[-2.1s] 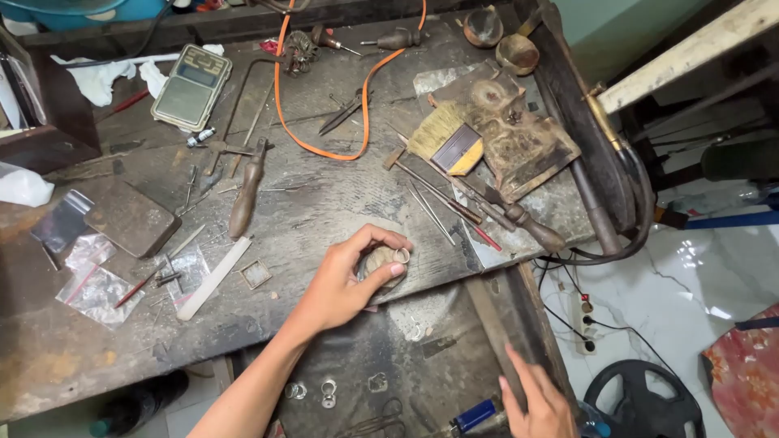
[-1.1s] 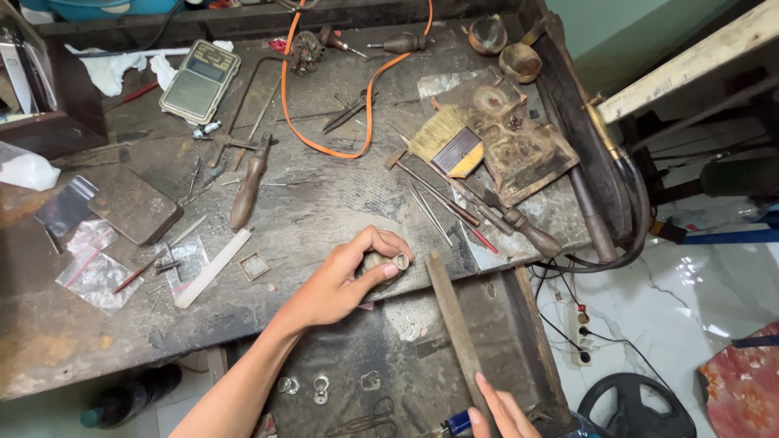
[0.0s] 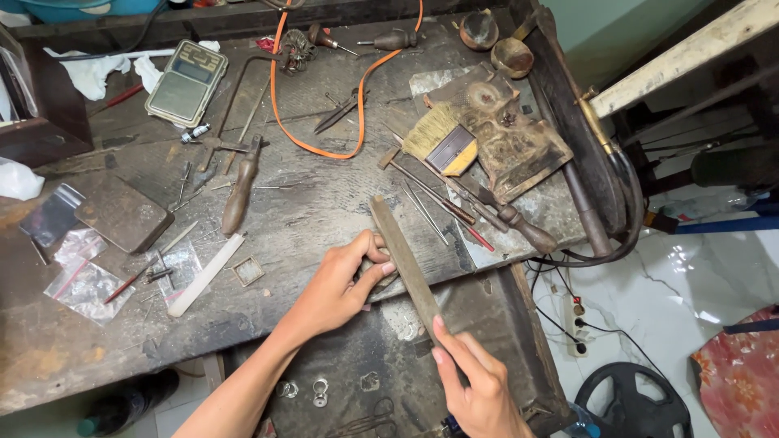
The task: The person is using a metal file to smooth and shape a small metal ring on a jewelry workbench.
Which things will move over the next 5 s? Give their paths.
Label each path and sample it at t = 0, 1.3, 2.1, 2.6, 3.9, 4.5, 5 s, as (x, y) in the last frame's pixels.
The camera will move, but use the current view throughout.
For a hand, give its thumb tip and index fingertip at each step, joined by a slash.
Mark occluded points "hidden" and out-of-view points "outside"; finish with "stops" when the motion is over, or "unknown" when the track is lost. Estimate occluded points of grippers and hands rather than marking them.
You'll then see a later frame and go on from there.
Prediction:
long flat metal file: (410, 274) (427, 311) (426, 312) (394, 238) (399, 254) (416, 257) (423, 313)
right hand: (438, 355)/(436, 320) (459, 390)/(450, 362) (452, 393)/(447, 366) (420, 322)/(421, 287) (426, 337)/(427, 300) (439, 345)/(442, 311) (460, 394)/(450, 364)

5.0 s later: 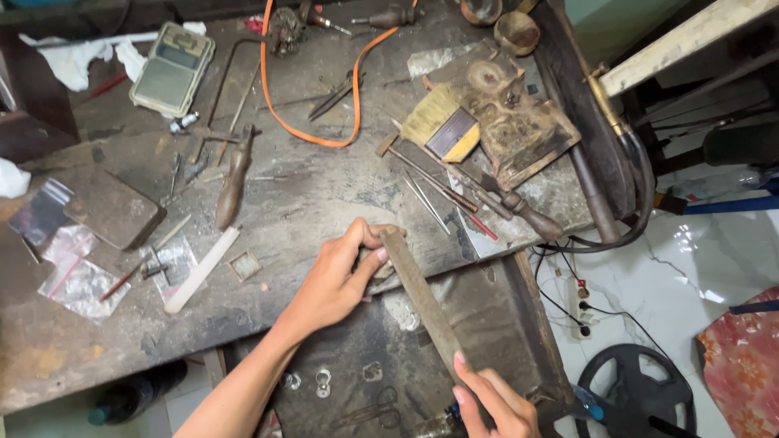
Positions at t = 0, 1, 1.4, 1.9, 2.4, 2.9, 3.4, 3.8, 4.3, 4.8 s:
long flat metal file: (425, 304) (429, 308) (405, 267) (424, 293) (403, 252) (432, 268) (418, 274) (372, 193) (432, 272) (414, 268)
left hand: (383, 250)/(374, 255) (389, 256)/(376, 257) (386, 252)/(373, 253) (397, 262)/(376, 256) (388, 254)/(373, 261) stops
right hand: (463, 386)/(453, 356) (456, 388)/(451, 357) (436, 354)/(435, 322) (450, 375)/(447, 347) (430, 337)/(428, 309) (458, 355)/(457, 324) (446, 360)/(444, 326) (404, 278)/(406, 245) (462, 364)/(463, 332) (442, 354)/(441, 319)

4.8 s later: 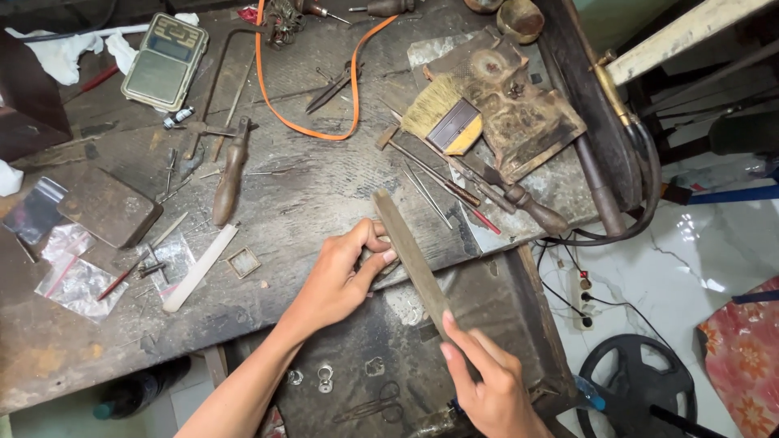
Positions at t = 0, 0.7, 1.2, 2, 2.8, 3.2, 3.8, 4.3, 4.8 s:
long flat metal file: (416, 264) (403, 215) (432, 296) (386, 190) (394, 227) (383, 189) (422, 279) (379, 199) (432, 301)
right hand: (445, 351)/(445, 316) (433, 308)/(436, 275) (460, 378)/(456, 346) (418, 281)/(421, 247) (426, 315)/(428, 280) (418, 277)/(413, 256) (452, 370)/(452, 335) (413, 290)/(413, 255) (467, 388)/(461, 357)

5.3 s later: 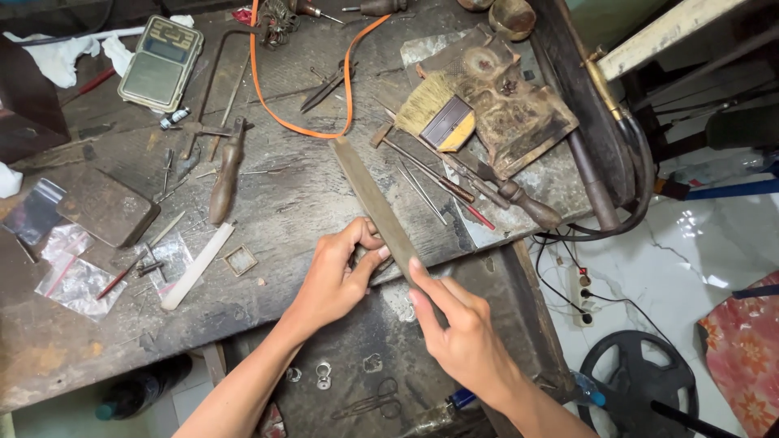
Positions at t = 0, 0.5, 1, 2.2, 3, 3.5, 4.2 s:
long flat metal file: (379, 211) (426, 273) (392, 232) (384, 215) (430, 298) (411, 264) (398, 199)
left hand: (383, 249)/(367, 256) (382, 246)/(367, 254) (383, 245)/(369, 254) (385, 245)/(369, 252) (383, 241)/(378, 226) (386, 244)/(365, 217) (384, 246)/(356, 223)
right hand: (413, 299)/(412, 259) (456, 365)/(458, 330) (426, 319)/(428, 282) (420, 305)/(421, 267) (465, 381)/(461, 353) (447, 350)/(448, 314) (431, 290)/(435, 258)

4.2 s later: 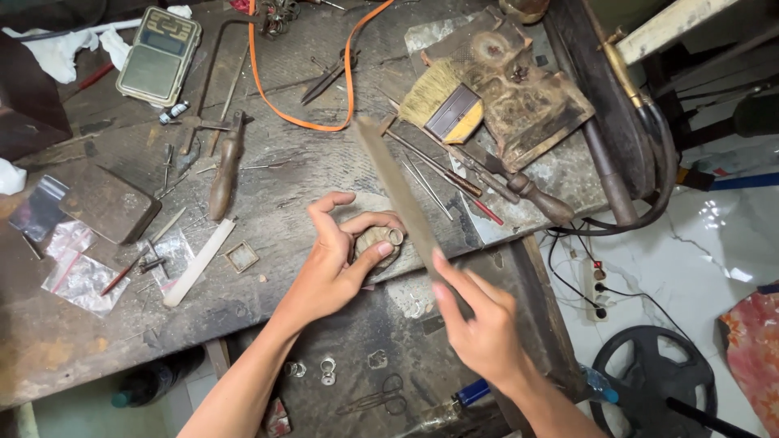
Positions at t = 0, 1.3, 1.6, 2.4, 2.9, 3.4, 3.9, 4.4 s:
long flat metal file: (400, 195) (438, 267) (427, 292) (368, 187) (420, 234) (406, 249) (382, 186) (420, 272)
right hand: (435, 289)/(439, 256) (453, 353)/(473, 317) (458, 376)/(454, 348) (406, 278)/(408, 242) (449, 328)/(454, 295) (438, 334)/(441, 299) (419, 277)/(421, 244) (450, 360)/(451, 323)

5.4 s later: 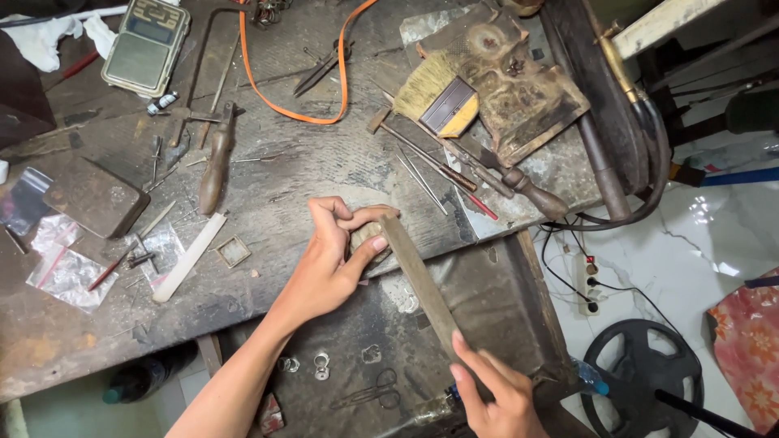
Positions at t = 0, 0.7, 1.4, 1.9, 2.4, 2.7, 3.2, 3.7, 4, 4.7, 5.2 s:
long flat metal file: (422, 282) (384, 182) (386, 212) (408, 206) (416, 280) (401, 242) (415, 223) (415, 274) (383, 216) (428, 288) (371, 196)
right hand: (454, 370)/(454, 338) (420, 275)/(424, 239) (426, 300)/(425, 263) (441, 297)/(447, 262) (448, 365)/(448, 333) (428, 329)/(432, 298) (443, 316)/(449, 285) (445, 360)/(444, 330) (418, 304)/(422, 268) (460, 374)/(461, 341) (411, 286)/(414, 248)

